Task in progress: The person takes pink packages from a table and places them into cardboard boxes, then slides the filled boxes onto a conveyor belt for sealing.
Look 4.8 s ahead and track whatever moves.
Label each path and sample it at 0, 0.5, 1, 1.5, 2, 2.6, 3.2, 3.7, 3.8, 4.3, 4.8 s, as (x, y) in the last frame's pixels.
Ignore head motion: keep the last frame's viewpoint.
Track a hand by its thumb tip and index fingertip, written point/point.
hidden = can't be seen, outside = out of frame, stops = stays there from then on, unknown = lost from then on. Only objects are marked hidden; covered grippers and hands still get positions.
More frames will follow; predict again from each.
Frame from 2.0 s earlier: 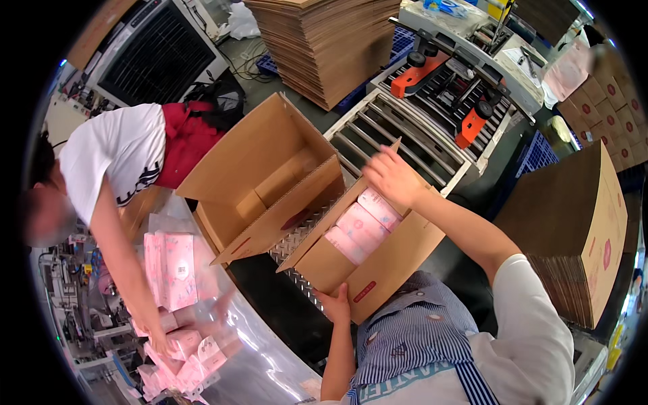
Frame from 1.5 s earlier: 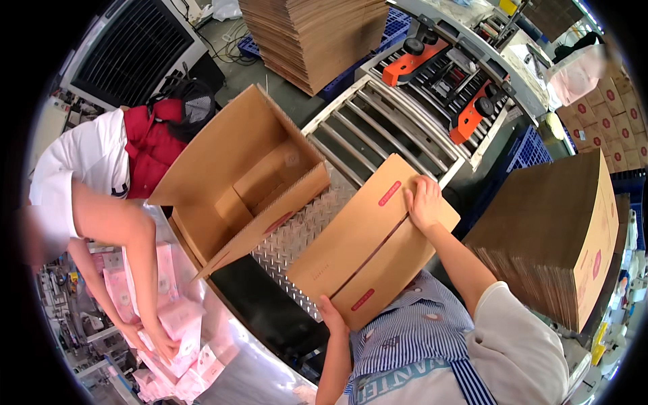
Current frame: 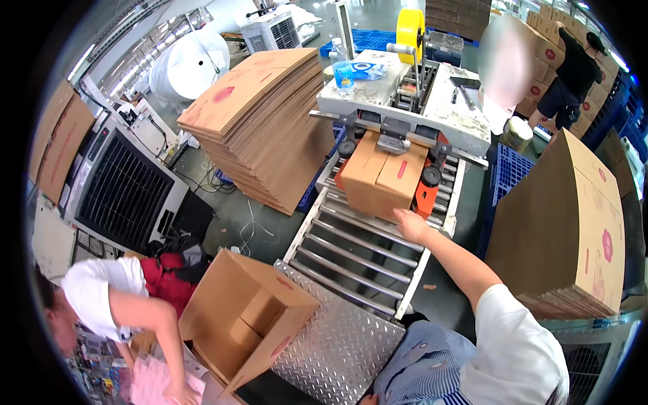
brown cardboard box: (383, 177) (394, 150) (394, 150) hidden hidden hidden hidden hidden hidden hidden hidden
brown cardboard box: (595, 223) (595, 223) (606, 240) (619, 297) (407, 402) (322, 404) (344, 397) (341, 375) (343, 378) (325, 380) (321, 386)
left hand: (382, 393)/(373, 389) (352, 392)/(351, 390) outside/(383, 404) (406, 400)/(390, 390) outside outside/(257, 398) outside (313, 382)/(313, 374) (311, 387)/(310, 379) (330, 402)/(318, 394) outside
right hand: (398, 229)/(396, 212) (562, 284)/(568, 268) (582, 285)/(581, 281) unknown

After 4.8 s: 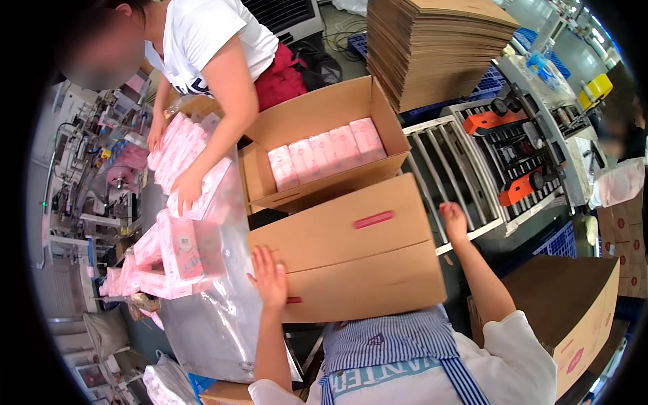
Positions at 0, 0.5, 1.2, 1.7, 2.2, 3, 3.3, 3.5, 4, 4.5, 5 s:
brown cardboard box: (346, 258) (416, 223) (396, 246) (347, 263) (328, 273) stops
pair of pink tissue packages: hidden hidden (183, 293) (183, 293) (199, 329) (221, 318) (240, 311) (309, 290) (311, 272) (305, 277) (305, 277)
three pink tissue packages: hidden hidden hidden hidden hidden hidden hidden hidden (168, 241) (166, 247) (199, 286)
left hand: (285, 264)/(266, 248) (322, 250)/(334, 245) (318, 285)/(321, 281) (269, 280)/(266, 275) (230, 323)/(221, 318) (238, 335)/(236, 331) (230, 333)/(246, 329) (263, 290)/(284, 296) (313, 304)/(311, 297) (161, 263)/(158, 262) (212, 313)/(207, 311)
right hand: (444, 207)/(442, 210) (505, 210)/(500, 222) (480, 210)/(483, 200) (435, 241)/(434, 229) (231, 267)/(212, 260) (217, 308)/(217, 286) (250, 288)/(256, 277) (311, 250)/(316, 257) (337, 280)/(342, 271) (183, 228)/(173, 207) (227, 272)/(214, 238)

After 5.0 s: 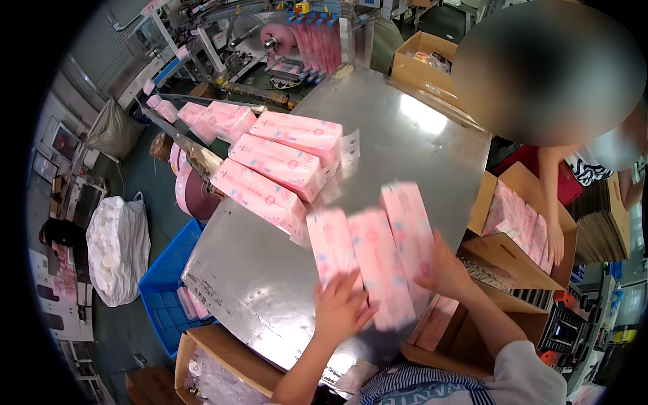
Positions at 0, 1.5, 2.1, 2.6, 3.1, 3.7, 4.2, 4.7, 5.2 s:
three pink tissue packages: (373, 258) (481, 331) (465, 330) stops
clear plastic hooks: hidden hidden hidden hidden (237, 364) (218, 384) (435, 340) (452, 359) hidden
left hand: (368, 301)/(356, 290) (465, 340)/(464, 309) (444, 326)/(434, 318) (272, 342)/(264, 335) (251, 363)/(244, 364) (220, 383)/(222, 382) (429, 343)/(430, 342) (448, 347)/(450, 342) (326, 359)/(324, 350)
right hand: (418, 274)/(432, 232) (467, 351)/(491, 324) (468, 318)/(477, 305) (463, 304)/(463, 292) (445, 330)/(445, 324) (440, 330)/(438, 324) (452, 331)/(450, 330) (474, 347)/(474, 342) (433, 358)/(432, 353)

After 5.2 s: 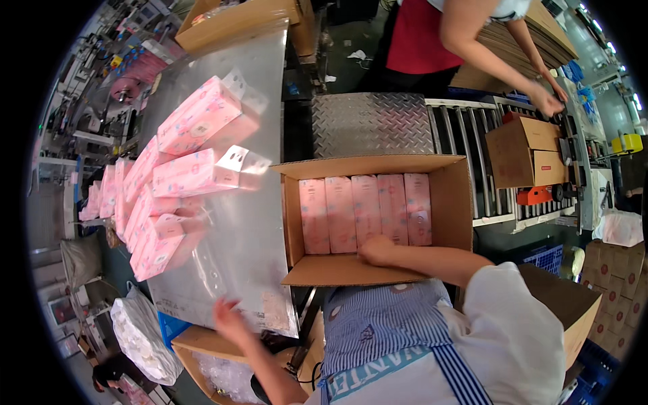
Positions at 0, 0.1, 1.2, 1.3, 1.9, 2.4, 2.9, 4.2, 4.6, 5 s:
three pink tissue packages: (172, 208) (172, 208) (156, 211) (159, 215) (181, 238) (231, 256) (354, 226) (328, 218) stops
pair of pink tissue packages: hidden hidden (143, 182) (143, 182) (143, 182) (143, 182) (143, 182) (198, 193) (300, 213) (431, 224)
left hand: (224, 305)/(224, 298) (202, 332)/(197, 327) (150, 208)/(144, 209) (156, 206)/(147, 207) (170, 275)/(181, 267) (253, 312)/(241, 297) (313, 265)/(290, 217) (209, 224)/(205, 211) (342, 262)/(338, 224) (396, 232)/(383, 229)
right hand: (365, 257)/(363, 252) (363, 260)/(360, 257) (213, 181)/(192, 152) (214, 180)/(194, 147) (174, 219)/(179, 199) (253, 254)/(246, 211) (426, 230)/(406, 216) (229, 190)/(240, 165) (389, 262)/(414, 208) (435, 230)/(448, 223)

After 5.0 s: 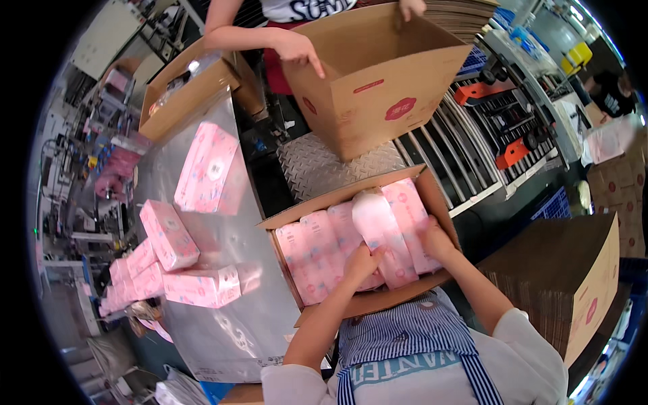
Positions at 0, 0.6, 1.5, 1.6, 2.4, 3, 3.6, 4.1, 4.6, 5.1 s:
brown cardboard box: (362, 243) (360, 247) (400, 230) (399, 231) (405, 225) (445, 154) (482, 119) (503, 114) stops
brown cardboard box: (592, 289) (592, 289) (592, 289) (592, 289) (592, 289) (592, 289) (592, 289) (592, 289) (600, 292) (599, 300)
pair of pink tissue packages: (398, 231) (431, 208) (431, 208) (431, 208) hidden hidden hidden hidden hidden hidden
left hand: (382, 248)/(371, 250) (362, 285)/(354, 290) (357, 256)/(346, 249) (368, 255)/(358, 247) (365, 261)/(340, 257) (408, 194)/(390, 191) (459, 133)/(439, 126) (380, 259)/(371, 244) (355, 246)/(351, 237) (396, 271)/(394, 261)
right hand: (417, 232)/(427, 220) (437, 236)/(439, 219) (458, 252)/(445, 228) (465, 259)/(448, 234) (437, 214)/(441, 195) (468, 114)/(472, 104) (474, 144)/(482, 130) (504, 171)/(506, 159) (560, 305)/(568, 294) (567, 299)/(571, 290)

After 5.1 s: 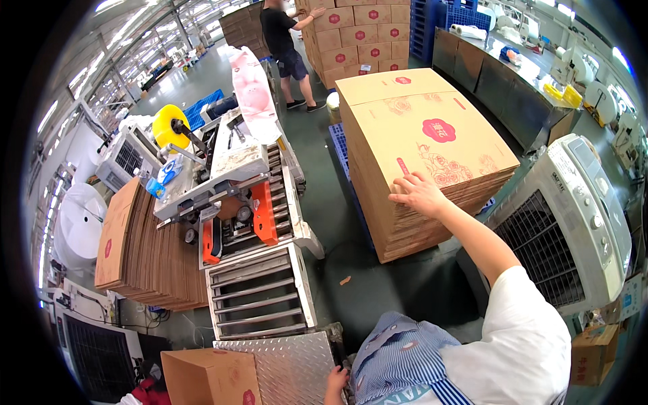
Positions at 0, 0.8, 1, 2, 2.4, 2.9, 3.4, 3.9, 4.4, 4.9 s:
brown cardboard box: (425, 127) (417, 161) (384, 254) outside (273, 389) (278, 378) (278, 375) (268, 396) outside (257, 390)
left hand: (346, 371)/(340, 367) (317, 349)/(285, 345) (301, 366)/(274, 363) outside outside outside outside outside outside outside
right hand: (408, 201)/(395, 196) (543, 198)/(541, 200) (542, 229)/(531, 234) (295, 367)/(290, 361) (300, 370)/(289, 352) (277, 369)/(263, 366) (278, 365)/(266, 365) (266, 378)/(249, 373) (297, 324)/(309, 325) outside

